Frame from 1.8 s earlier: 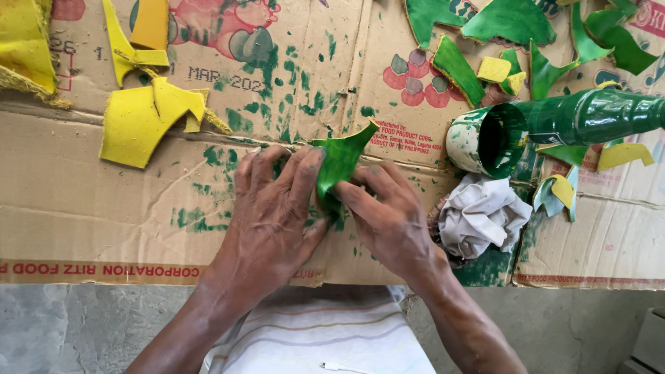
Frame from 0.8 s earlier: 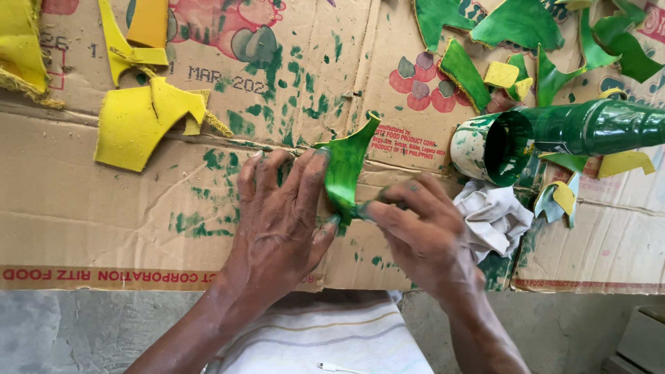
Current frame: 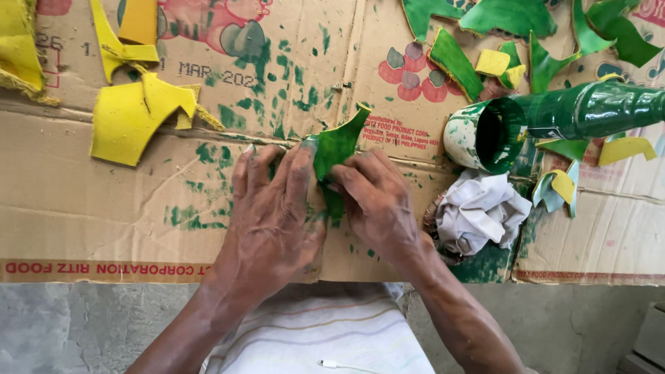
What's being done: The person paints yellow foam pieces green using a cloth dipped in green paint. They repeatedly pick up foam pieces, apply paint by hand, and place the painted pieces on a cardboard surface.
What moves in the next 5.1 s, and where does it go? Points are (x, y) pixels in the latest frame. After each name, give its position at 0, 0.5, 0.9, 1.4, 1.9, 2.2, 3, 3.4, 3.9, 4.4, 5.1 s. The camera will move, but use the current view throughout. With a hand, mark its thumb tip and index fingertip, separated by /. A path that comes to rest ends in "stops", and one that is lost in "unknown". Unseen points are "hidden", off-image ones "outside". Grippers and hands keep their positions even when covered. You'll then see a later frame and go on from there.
green three-pointed foam piece: (334, 152) (334, 160) (334, 161) (330, 172) (332, 170) (328, 167) (321, 161) (320, 162) (314, 177) (313, 162) (326, 143)
small green paint-soaked cloth wad: (330, 181) (340, 240) (363, 191) (374, 143) (358, 125) (339, 155) (316, 218) (353, 154) (303, 148) (307, 210) (325, 276)
left hand: (317, 220)/(307, 145) (327, 225)/(305, 146) (323, 224)/(305, 144) (323, 209)/(303, 139) (331, 217)/(310, 148) (328, 210)/(308, 144) (302, 220)/(295, 136) (305, 222)/(295, 132) (304, 223)/(291, 141) (274, 157)/(290, 132) (331, 176)/(326, 135)
right hand: (338, 187)/(335, 171) (351, 249)/(349, 236) (369, 195)/(376, 188) (372, 155)/(377, 140) (362, 134)/(367, 119) (348, 162)/(344, 150) (336, 232)/(322, 215) (361, 171)/(367, 156) (320, 171)/(308, 147) (333, 219)/(313, 206) (346, 285)/(341, 279)

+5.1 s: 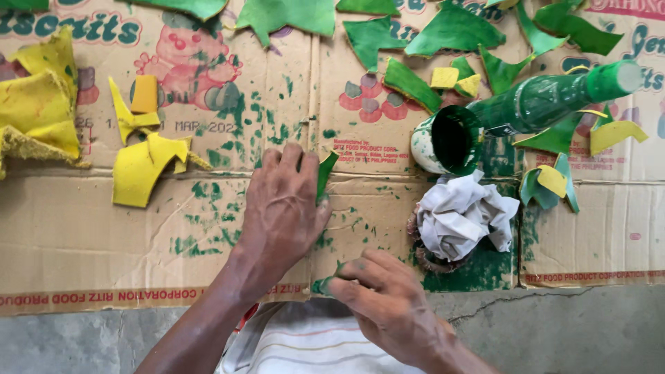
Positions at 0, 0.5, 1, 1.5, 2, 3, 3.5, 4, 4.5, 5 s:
green three-pointed foam piece: (323, 175) (347, 165) (562, 195) (569, 220) (563, 219) (544, 241) stops
notched foam piece with a slit: (143, 167) (143, 167) (143, 167) (143, 167) (143, 167) (143, 167) (143, 167) (149, 179) (277, 177) (285, 185)
small green paint-soaked cloth wad: (322, 287) (365, 271) (562, 309) (631, 313) (659, 302) (564, 240) (394, 216) (311, 234) (365, 188) (423, 178)
left hand: (325, 200)/(313, 166) (340, 193)/(362, 146) (575, 237)/(609, 174) (561, 244)/(592, 212) (555, 229)/(580, 200) (492, 250)/(524, 218) (340, 222)/(349, 182) (159, 206)/(98, 157) (306, 206)/(282, 153) (361, 177)/(335, 115)
right hand: (346, 296)/(334, 288) (378, 283)/(383, 272) (548, 311)/(605, 313) (620, 322)/(658, 316) (652, 304)/outside (569, 245)/(597, 237) (401, 226)/(420, 213) (321, 243)/(333, 226) (375, 193)/(385, 182) (429, 179)/(448, 169)

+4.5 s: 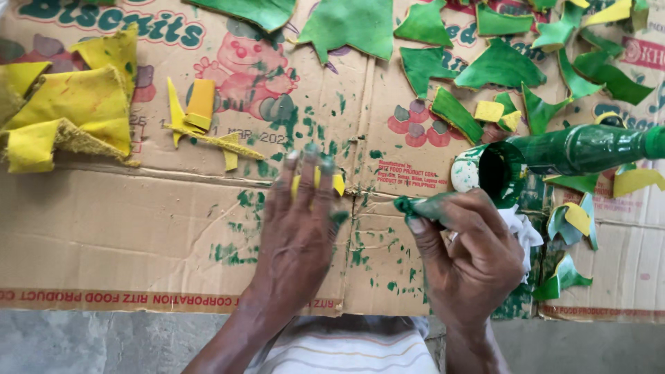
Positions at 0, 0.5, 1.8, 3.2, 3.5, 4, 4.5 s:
notched foam piece with a slit: (315, 183) (319, 191) (338, 203) (349, 224) (353, 240) (383, 213) (381, 217)
small green paint-soaked cloth wad: (406, 206) (467, 204) (469, 232) (449, 226) (440, 227) (447, 225) (450, 231)
left hand: (339, 214)/(324, 160) (395, 193)/(377, 130) (351, 161)/(336, 161) (337, 201)/(341, 184) (339, 233)/(335, 197) (367, 227)/(374, 196) (368, 200)/(375, 188)
right hand: (415, 212)/(429, 203) (473, 206)/(493, 199) (474, 235)/(492, 230) (453, 231)/(469, 220) (444, 233)/(460, 221) (452, 232)/(468, 220) (454, 237)/(471, 225)

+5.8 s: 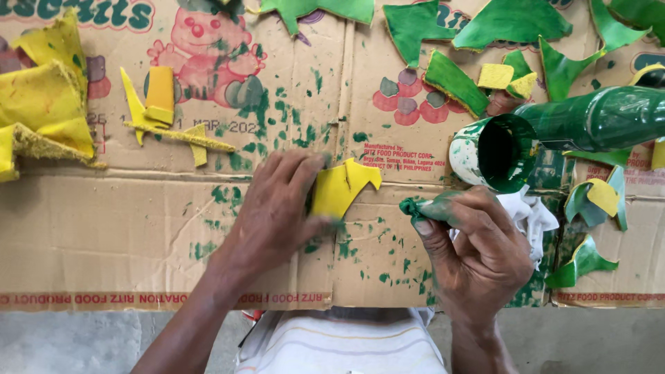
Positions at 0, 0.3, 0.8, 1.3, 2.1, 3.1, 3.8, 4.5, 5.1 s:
notched foam piece with a slit: (340, 188) (354, 186) (363, 201) (348, 188) (369, 186) (374, 187) (372, 190) (371, 199) (372, 189)
small green paint-soaked cloth wad: (410, 208) (419, 205) (531, 196) (533, 157) hidden (381, 198) (388, 163) (377, 168) (368, 205)
left hand: (331, 216)/(324, 167) (350, 210)/(347, 188) (360, 179)/(351, 195) (334, 202)/(332, 166) (356, 227)/(354, 165) (344, 201)/(350, 175) (342, 205)/(355, 176) (344, 203)/(348, 187) (342, 202)/(342, 187)
right hand: (416, 215)/(435, 200) (427, 213)/(450, 203) (535, 201)/(564, 192) (546, 169)/(568, 158) (488, 137)/(478, 126) (387, 207)/(387, 192) (387, 178)/(394, 171) (383, 169)/(383, 156) (379, 206)/(376, 194)

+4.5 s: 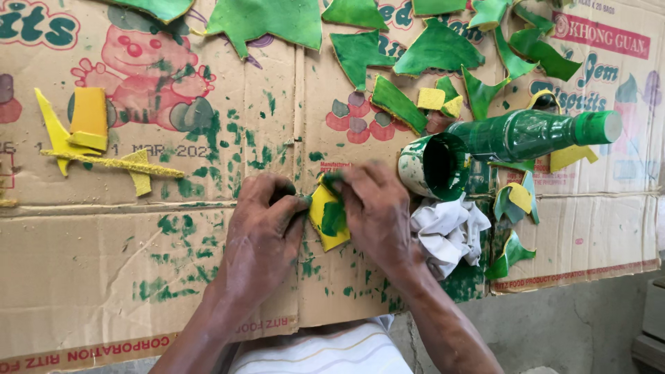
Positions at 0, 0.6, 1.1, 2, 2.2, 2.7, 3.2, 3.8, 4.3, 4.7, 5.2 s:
notched foam piece with a slit: (329, 212) (331, 202) (331, 195) (332, 203) (331, 198) (330, 200) (332, 201) (334, 205) (330, 190) (327, 196) (325, 200)
small green paint-soaked cloth wad: (332, 181) (327, 218) (318, 202) (333, 230) (326, 235) (327, 233) (328, 237) (341, 243) (333, 160) (320, 163) (366, 197)
left hand: (302, 219)/(305, 202) (300, 218)/(300, 203) (292, 217)/(292, 199) (300, 218)/(298, 194) (301, 219)/(303, 194) (304, 219)/(302, 196) (302, 218)/(302, 193) (301, 220)/(301, 195) (299, 217)/(299, 188) (328, 239)/(302, 168) (323, 247)/(306, 170)
right hand: (338, 181)/(338, 169) (336, 218)/(335, 207) (328, 211)/(328, 200) (339, 226)/(334, 218) (342, 237)/(335, 225) (349, 243)/(336, 226) (347, 244)/(339, 229) (353, 247)/(346, 240) (343, 165)/(344, 152) (341, 170)/(330, 159) (373, 207)/(374, 193)

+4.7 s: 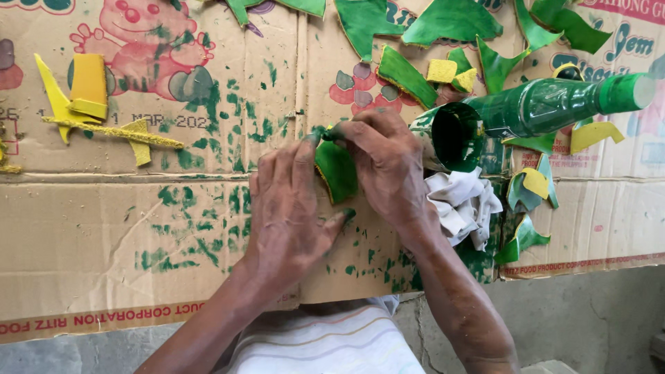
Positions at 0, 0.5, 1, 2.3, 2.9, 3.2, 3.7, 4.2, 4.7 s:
notched foam piece with a slit: (337, 168) (335, 172) (332, 185) (336, 188) (338, 190) (337, 182) (346, 173) (520, 220) (539, 122)
small green paint-soaked cloth wad: (330, 134) (377, 168) (342, 153) (353, 207) (326, 244) (352, 250) (370, 248) (589, 305) (591, 274)
left hand: (338, 213)/(311, 137) (332, 221)/(315, 139) (325, 237)/(312, 159) (298, 206)/(297, 139) (294, 204)/(295, 138) (339, 236)/(322, 151) (349, 219)/(332, 127) (499, 267)/(522, 171) (525, 155)/(552, 113)
right hand: (352, 142)/(341, 129) (384, 180)/(385, 165) (362, 161)/(353, 148) (359, 215)/(359, 207) (349, 254)/(334, 239) (362, 261)/(364, 246) (376, 259)/(384, 244) (576, 313)/(615, 299) (592, 279)/(614, 267)

